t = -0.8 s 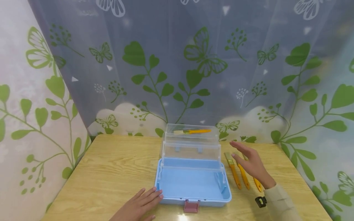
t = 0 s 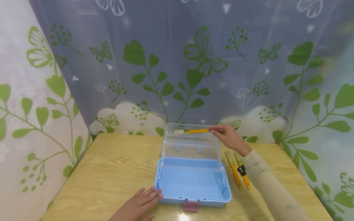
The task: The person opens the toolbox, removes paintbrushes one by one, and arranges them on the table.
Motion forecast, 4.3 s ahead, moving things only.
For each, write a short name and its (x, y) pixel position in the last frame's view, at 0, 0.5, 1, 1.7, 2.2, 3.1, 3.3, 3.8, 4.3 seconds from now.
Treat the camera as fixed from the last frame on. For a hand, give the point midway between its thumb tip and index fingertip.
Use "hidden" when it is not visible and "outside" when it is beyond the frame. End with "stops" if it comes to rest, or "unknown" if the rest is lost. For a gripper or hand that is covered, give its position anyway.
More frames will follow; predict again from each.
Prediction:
right hand: (208, 129) (201, 128) (200, 129) (200, 131) (200, 130) (200, 131) (201, 130) (203, 129) (204, 128)

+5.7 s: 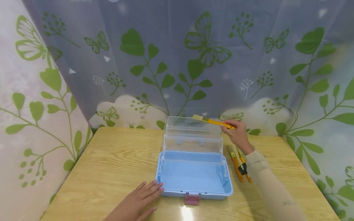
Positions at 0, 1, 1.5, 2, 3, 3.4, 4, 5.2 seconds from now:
small paintbrush with orange-yellow handle: (214, 122) (230, 129) (241, 135) (248, 142) (272, 152) (276, 154) (274, 157) (268, 164)
right hand: (219, 124) (235, 132) (245, 139) (252, 145) (272, 154) (276, 156) (272, 157) (265, 168)

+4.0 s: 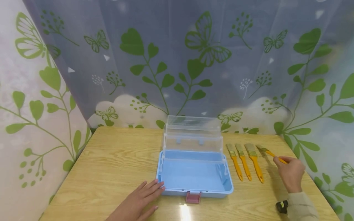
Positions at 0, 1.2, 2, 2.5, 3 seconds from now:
small paintbrush with orange-yellow handle: (272, 155) (266, 162) stops
right hand: (270, 155) (264, 166) (263, 168) stops

